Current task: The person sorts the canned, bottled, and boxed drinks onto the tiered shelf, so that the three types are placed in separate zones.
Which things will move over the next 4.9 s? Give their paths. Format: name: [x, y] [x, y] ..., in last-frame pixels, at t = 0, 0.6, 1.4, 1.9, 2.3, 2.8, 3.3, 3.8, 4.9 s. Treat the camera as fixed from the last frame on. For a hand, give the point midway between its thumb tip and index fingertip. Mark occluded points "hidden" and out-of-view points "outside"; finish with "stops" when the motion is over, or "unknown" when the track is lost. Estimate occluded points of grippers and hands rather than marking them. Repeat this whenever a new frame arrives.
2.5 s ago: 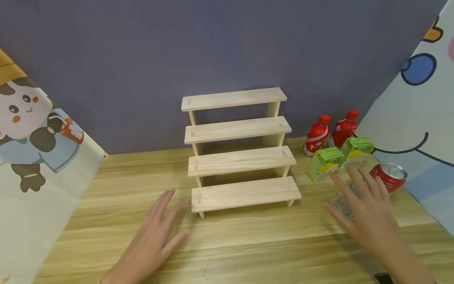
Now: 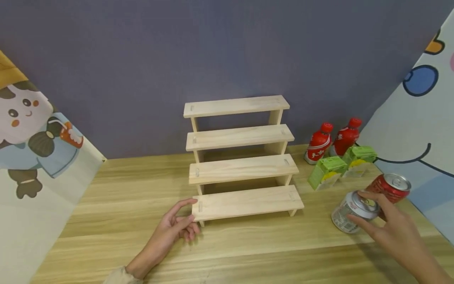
silver soda can: [354, 211] [345, 205] [327, 197] [324, 181] [313, 168] [294, 151] [279, 140] [269, 128] [224, 94]
right hand: [356, 208] [348, 202] [331, 196] [330, 180] [316, 167] [299, 148] [282, 135] [268, 119] [216, 79]

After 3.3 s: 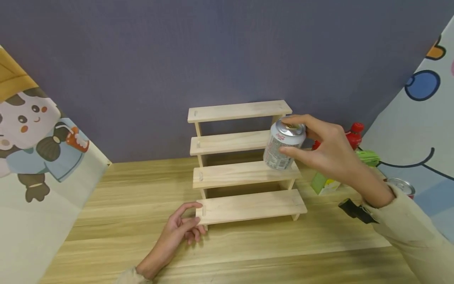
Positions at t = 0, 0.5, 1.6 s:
silver soda can: [283, 144] [272, 133] [228, 99]
right hand: [286, 139] [272, 124] [221, 85]

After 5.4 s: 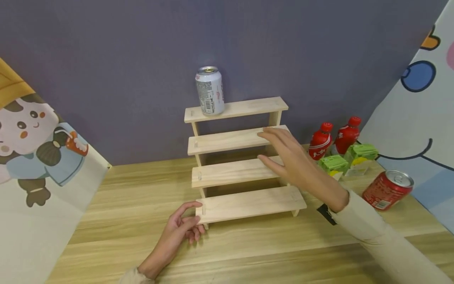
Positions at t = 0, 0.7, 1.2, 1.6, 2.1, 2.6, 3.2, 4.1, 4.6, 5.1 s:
red soda can: [387, 190] [387, 190] [387, 190] [387, 190] [387, 190] [387, 190] [377, 190] [379, 191] [377, 188] [372, 186]
right hand: [261, 146] [301, 164] [335, 171] [360, 179] [384, 177] [394, 178] [395, 180] [396, 182] [392, 183] [387, 181]

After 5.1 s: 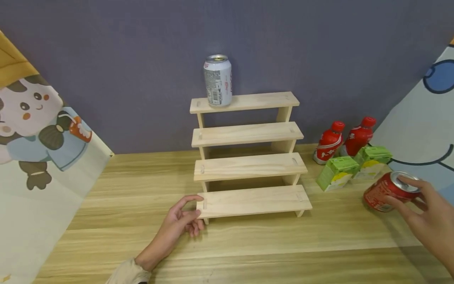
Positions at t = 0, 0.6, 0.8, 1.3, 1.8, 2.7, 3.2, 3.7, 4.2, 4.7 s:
red soda can: [390, 191] [384, 184] [380, 180] [369, 173] [361, 165] [332, 133] [320, 107] [300, 87] [292, 76] [285, 77]
right hand: [401, 187] [393, 181] [387, 179] [374, 174] [367, 169] [340, 133] [327, 108] [304, 84] [297, 66] [289, 62]

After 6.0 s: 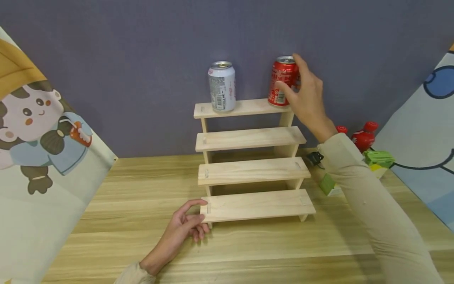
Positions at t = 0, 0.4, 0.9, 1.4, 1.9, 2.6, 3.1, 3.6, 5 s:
green and yellow drink carton: [331, 184] [331, 184] [331, 184] [331, 184] [331, 184] [331, 184] [331, 184] [344, 179] [339, 178]
right hand: [287, 66] [291, 69] [300, 99] [304, 116] [314, 135] [334, 147] [337, 163] [343, 169] [343, 167]

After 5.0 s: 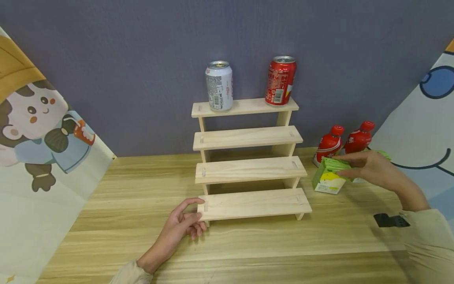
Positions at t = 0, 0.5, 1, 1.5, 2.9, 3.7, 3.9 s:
green and yellow drink carton: [331, 176] [329, 173] [328, 169] [330, 162] [296, 133] [252, 128] [244, 126]
right hand: [339, 166] [339, 164] [339, 161] [343, 155] [312, 126] [262, 117] [253, 115]

